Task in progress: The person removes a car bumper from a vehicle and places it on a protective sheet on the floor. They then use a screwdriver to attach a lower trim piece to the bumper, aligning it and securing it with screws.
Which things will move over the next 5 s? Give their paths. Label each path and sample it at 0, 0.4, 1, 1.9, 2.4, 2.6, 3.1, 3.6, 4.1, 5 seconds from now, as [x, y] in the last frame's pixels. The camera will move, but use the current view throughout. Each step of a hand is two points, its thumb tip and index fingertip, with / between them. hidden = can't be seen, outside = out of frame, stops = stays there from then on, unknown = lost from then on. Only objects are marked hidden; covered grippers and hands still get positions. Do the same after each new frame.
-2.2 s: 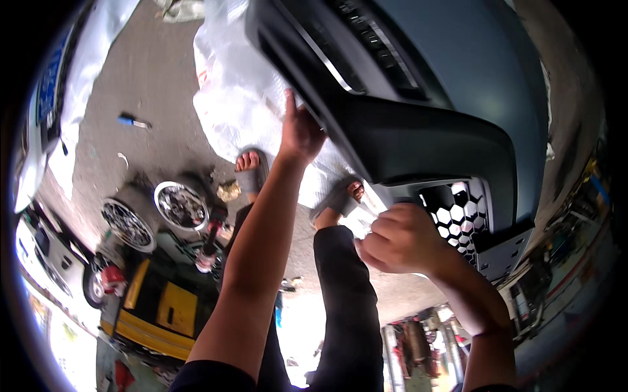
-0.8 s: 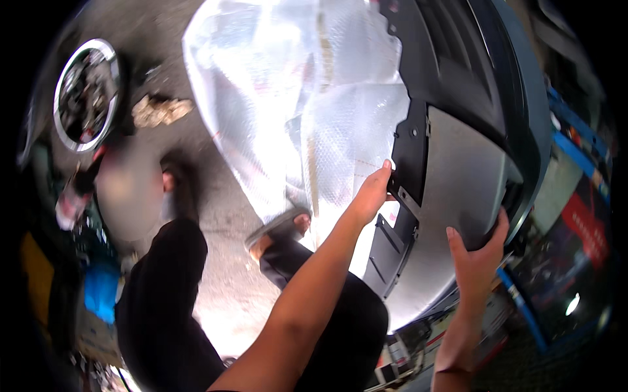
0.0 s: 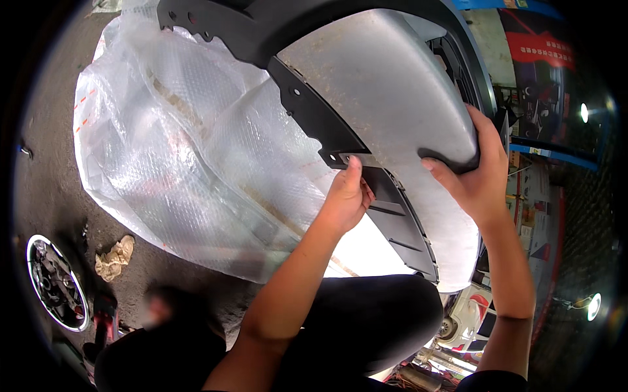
car bumper with grille and silver trim: [422, 127] [420, 128] [403, 97] [375, 53] [382, 51] [381, 61] [369, 43] [411, 69] [423, 125] [427, 173]
left hand: [345, 153]/[373, 173] [358, 162]/[380, 167] [343, 157]/[366, 166] [299, 73]/[294, 99] [302, 73]/[299, 94] [267, 77]/[291, 100] [310, 77]/[305, 71] [304, 81]/[297, 75] [263, 105]/[265, 109] [358, 211]/[376, 200]
right hand: [429, 162]/[465, 108] [423, 165]/[462, 113] [426, 162]/[457, 115] [386, 118]/[426, 45] [393, 114]/[423, 45] [386, 7]/outside [400, 13]/outside [431, 157]/[456, 124] [438, 141]/[457, 115] [437, 240]/[478, 215]

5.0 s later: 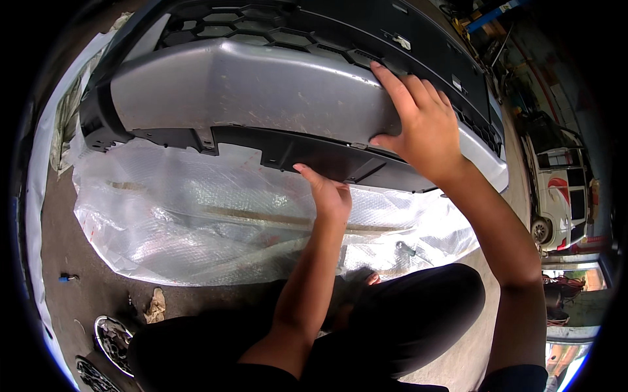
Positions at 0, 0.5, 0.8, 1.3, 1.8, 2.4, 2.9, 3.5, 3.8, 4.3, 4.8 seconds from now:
car bumper with grille and silver trim: [314, 83] [301, 73] [314, 79] [302, 77] [240, 76] [230, 62] [225, 66] [349, 86] [389, 98] [443, 131] [446, 129]
left hand: [294, 166]/[322, 145] [300, 168]/[326, 148] [300, 168]/[327, 150] [300, 166]/[331, 158] [242, 116]/[258, 118] [274, 107]/[267, 128] [262, 110]/[257, 125] [276, 172]/[300, 164] [342, 173]/[372, 169] [408, 192]/[413, 185] [459, 189]/[455, 182]
right hand: [385, 137]/[378, 68] [388, 148]/[382, 72] [440, 2]/outside [367, 39]/[385, 8] [198, 37]/outside [208, 5]/outside [193, 18]/outside [489, 132]/[498, 119] [474, 129]/[483, 114] [506, 157]/[510, 151] [473, 188]/[506, 159]

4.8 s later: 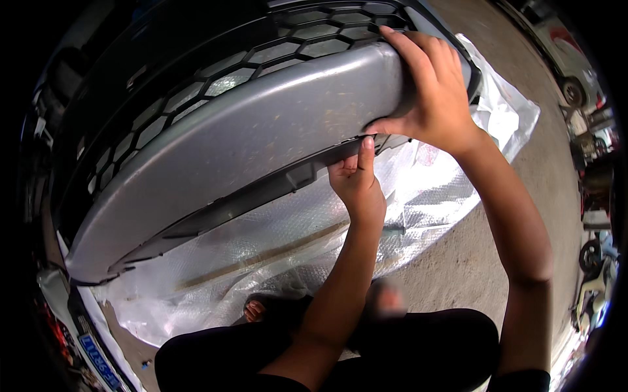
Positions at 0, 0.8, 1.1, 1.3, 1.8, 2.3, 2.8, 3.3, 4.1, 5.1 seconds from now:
car bumper with grille and silver trim: [226, 103] [251, 73] [259, 59] [304, 54] [288, 61] [273, 67] [253, 85] [220, 112] [195, 118] [214, 122]
left hand: [365, 140]/[356, 131] [339, 153]/[337, 144] [348, 139]/[351, 144] [354, 137]/[356, 141] [376, 151]/[375, 157] [381, 152]/[381, 155] [369, 155]/[367, 156] [334, 173]/[335, 165] [351, 170]/[348, 158] [353, 158]/[343, 151]
right hand: [375, 129]/[383, 28] [443, 60]/outside [490, 36]/[495, 20] [477, 61]/[480, 36] [437, 36]/[443, 40] [444, 39]/[450, 50] [452, 47]/[458, 57] outside outside [388, 24]/[389, 24]

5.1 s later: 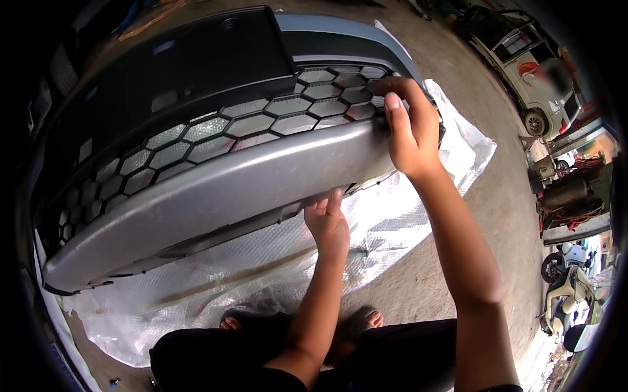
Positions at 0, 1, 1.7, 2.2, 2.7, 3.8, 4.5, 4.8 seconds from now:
car bumper with grille and silver trim: [226, 147] [208, 135] [262, 123] [245, 123] [235, 131] [229, 158] [245, 146] [250, 136]
long screwdriver with dark green handle: [365, 253] [365, 253] [365, 253] [357, 246] [423, 244] [422, 219] [430, 244] [430, 244]
left hand: [333, 190]/[326, 184] [325, 189]/[329, 205] [300, 194]/[323, 185] [293, 184]/[310, 172] [302, 188]/[312, 172] [317, 193]/[328, 191] [316, 189]/[325, 183] [313, 189]/[323, 184]
right hand: [384, 95]/[382, 91] [360, 112]/[375, 114] [377, 250]/[370, 232] [366, 255]/[362, 241] [468, 262]/[465, 236] [501, 252]/[489, 229] [481, 301]/[478, 266] [486, 302]/[482, 268]

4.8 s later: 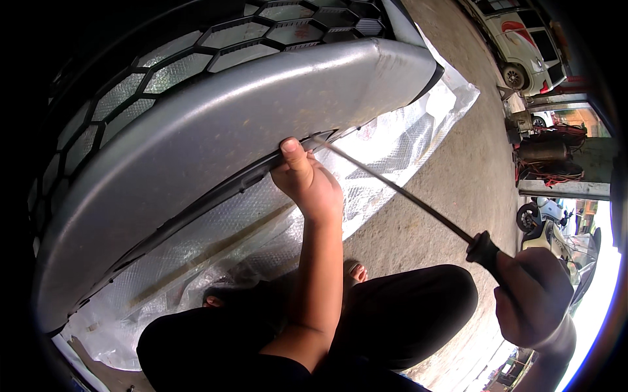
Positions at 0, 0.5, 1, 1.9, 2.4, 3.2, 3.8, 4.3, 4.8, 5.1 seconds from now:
car bumper with grille and silver trim: [191, 88] [182, 93] [179, 92] [178, 101] [201, 87] [168, 100] [220, 116] [243, 109] [223, 120] [268, 63]
long screwdriver with dark green handle: [451, 227] [451, 220] [447, 224] [437, 167] [599, 223] [421, 194] stops
left hand: [283, 146]/[295, 136] [285, 141]/[295, 135] [287, 140]/[292, 128] [277, 147]/[294, 150] [279, 156]/[297, 148] [251, 176]/[265, 155] [310, 176]/[304, 166] [290, 169]/[290, 157] [292, 168]/[289, 152] [282, 182]/[273, 153]
right hand: [501, 289]/[504, 255] [503, 281]/[506, 246] [500, 283]/[504, 247] [540, 200]/[531, 177] [602, 237]/[603, 214] [436, 136]/[446, 122] [397, 9]/outside [396, 3]/outside [406, 7]/outside outside

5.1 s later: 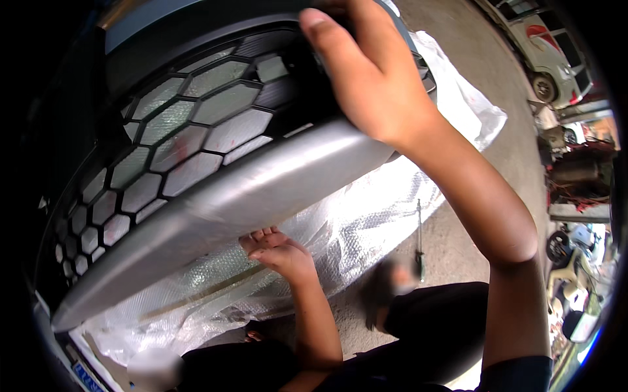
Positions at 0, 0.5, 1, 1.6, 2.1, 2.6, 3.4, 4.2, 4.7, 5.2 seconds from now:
car bumper with grille and silver trim: [186, 167] [196, 175] [194, 166] [147, 196] [145, 190] [150, 179] [147, 172] [168, 147] [151, 192] [110, 240]
left hand: [242, 259]/[245, 220] [259, 218]/[293, 177] [269, 227]/[292, 175] [247, 228]/[277, 207] [293, 200]/[295, 172] [293, 199]/[291, 171] [300, 210]/[304, 176] [330, 220]/[338, 188] [303, 184]/[313, 160] [224, 242]/[237, 225]
right hand: [314, 21]/[331, 6] [321, 178]/[326, 96] [288, 163]/[307, 107] [290, 165]/[342, 126] [277, 165]/[305, 109] [296, 138]/[305, 80] [269, 135]/[318, 96] [292, 91]/[321, 52] [354, 124]/[343, 96] [215, 183]/[225, 146]

